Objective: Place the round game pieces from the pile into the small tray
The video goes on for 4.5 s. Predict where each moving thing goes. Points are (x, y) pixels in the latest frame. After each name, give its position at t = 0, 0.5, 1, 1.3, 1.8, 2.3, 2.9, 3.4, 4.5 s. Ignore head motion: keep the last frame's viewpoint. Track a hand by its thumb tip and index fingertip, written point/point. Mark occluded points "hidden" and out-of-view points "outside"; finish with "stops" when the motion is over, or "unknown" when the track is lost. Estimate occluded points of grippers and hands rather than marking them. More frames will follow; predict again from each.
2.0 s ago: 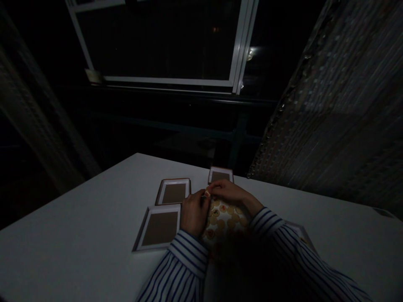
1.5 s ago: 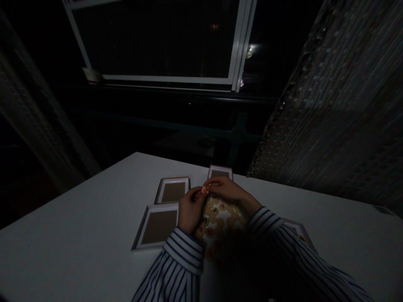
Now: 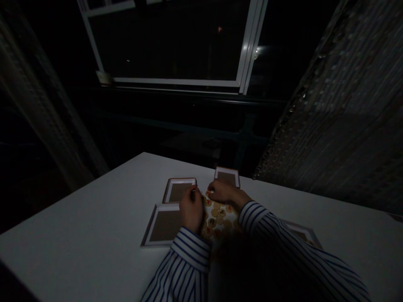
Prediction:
round wooden piece with black character: hidden hidden (214, 184) (217, 184) (214, 190) (216, 191) (218, 193) (226, 198) (244, 212)
left hand: (198, 189)/(197, 186) (200, 191)/(200, 187) (202, 193)/(201, 186) (208, 194)/(206, 186) (213, 195)/(212, 187) (216, 194)/(215, 189) (220, 196)/(217, 189) (229, 201)/(225, 195) (248, 214)/(240, 206)
right hand: (211, 195)/(210, 192) (217, 190)/(215, 192) (215, 187)/(215, 189) (217, 186)/(215, 188) (216, 189)/(212, 193) (217, 190)/(215, 195) (231, 189)/(228, 194) (251, 201)/(242, 200) (272, 215)/(260, 211)

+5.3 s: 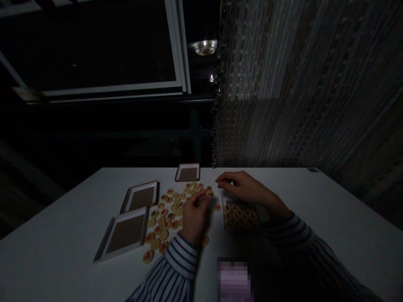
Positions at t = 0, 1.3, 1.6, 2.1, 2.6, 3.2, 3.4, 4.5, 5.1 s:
round wooden piece with black character: (210, 194) (220, 206) (220, 206) (220, 205) (219, 203) (222, 197) (228, 192) hidden hidden
left hand: (210, 193)/(208, 189) (223, 210)/(217, 208) (222, 210)/(217, 208) (221, 208)/(218, 206) (219, 205)/(218, 201) (220, 207)/(219, 202) (225, 217)/(226, 209) (231, 225)/(233, 220) (232, 224)/(234, 223)
right hand: (220, 184)/(214, 184) (225, 205)/(220, 207) (225, 205)/(221, 207) (225, 203)/(219, 204) (222, 207)/(218, 205) (224, 201)/(222, 197) (228, 195)/(228, 192) (230, 198)/(232, 199) (229, 199)/(232, 199)

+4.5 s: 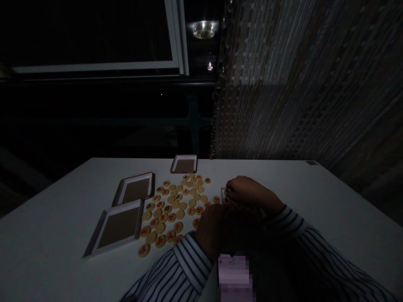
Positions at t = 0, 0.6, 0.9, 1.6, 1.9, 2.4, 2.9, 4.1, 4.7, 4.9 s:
round wooden piece with black character: (185, 177) (185, 177) (185, 177) (185, 177) (185, 177) (185, 177) hidden hidden (188, 171) (189, 167)
left hand: (231, 218)/(232, 213) (232, 217)/(233, 216) (232, 217)/(234, 214) (232, 218)/(233, 215) (232, 218)/(232, 215) (218, 209)/(216, 197) (194, 185)/(190, 179) (187, 177)/(185, 174) (188, 172)/(186, 166) (191, 168)/(189, 161)
right hand: (229, 191)/(232, 192) (228, 191)/(231, 192) (229, 192)/(231, 193) (230, 193)/(229, 193) (230, 193)/(230, 194) (235, 179)/(229, 177) (237, 175)/(231, 174) (217, 175)/(215, 176) stops

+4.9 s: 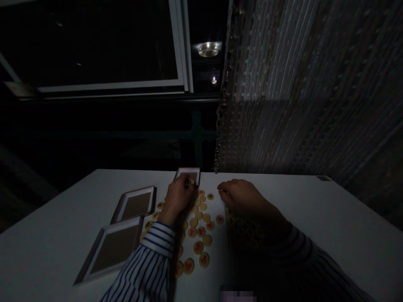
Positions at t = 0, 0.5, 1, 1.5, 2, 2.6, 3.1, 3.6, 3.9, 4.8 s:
round wooden piece with black character: (191, 182) (200, 178) (210, 183) (224, 196) (230, 213) (226, 213) (225, 214) (225, 214) (225, 214) (237, 203)
left hand: (193, 183)/(191, 176) (202, 180)/(201, 171) (213, 184)/(213, 180) (227, 196)/(227, 196) (232, 213)/(233, 211) (225, 216)/(224, 208) (224, 215)/(223, 210) (222, 215)/(222, 210) (220, 213)/(222, 210) (227, 224)/(229, 217)
right hand: (221, 191)/(219, 190) (228, 190)/(224, 188) (237, 194)/(232, 193) (243, 193)/(236, 190) (243, 197)/(236, 191) (235, 209)/(228, 205) (232, 218)/(227, 213) (228, 219)/(225, 212) (228, 218)/(224, 211) (238, 207)/(239, 206)

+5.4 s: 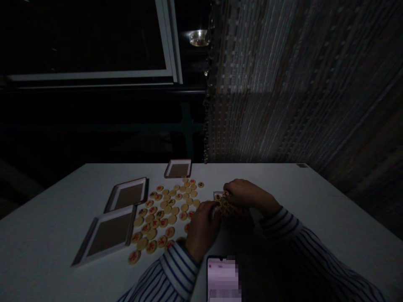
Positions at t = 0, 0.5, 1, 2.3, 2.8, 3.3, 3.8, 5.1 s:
left hand: (218, 211)/(221, 204) (218, 211)/(222, 205) (218, 211)/(222, 205) (218, 212)/(222, 206) (218, 212)/(222, 206) (218, 213)/(222, 207) (218, 212)/(222, 207) (159, 197)/(161, 188)

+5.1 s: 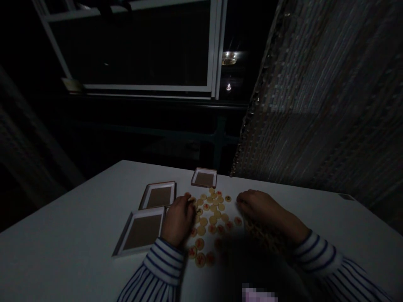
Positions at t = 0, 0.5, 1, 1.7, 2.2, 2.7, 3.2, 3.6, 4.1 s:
left hand: (191, 205)/(192, 196) (191, 206)/(194, 199) (192, 207)/(196, 200) (192, 203)/(193, 194) (192, 200)/(194, 195) (194, 198)/(194, 195) stops
right hand: (241, 203)/(240, 205) (206, 200)/(203, 197) (206, 199)/(203, 198) (198, 194)/(198, 196) (195, 194)/(194, 198) (195, 193)/(194, 197) (196, 193)/(194, 195) stops

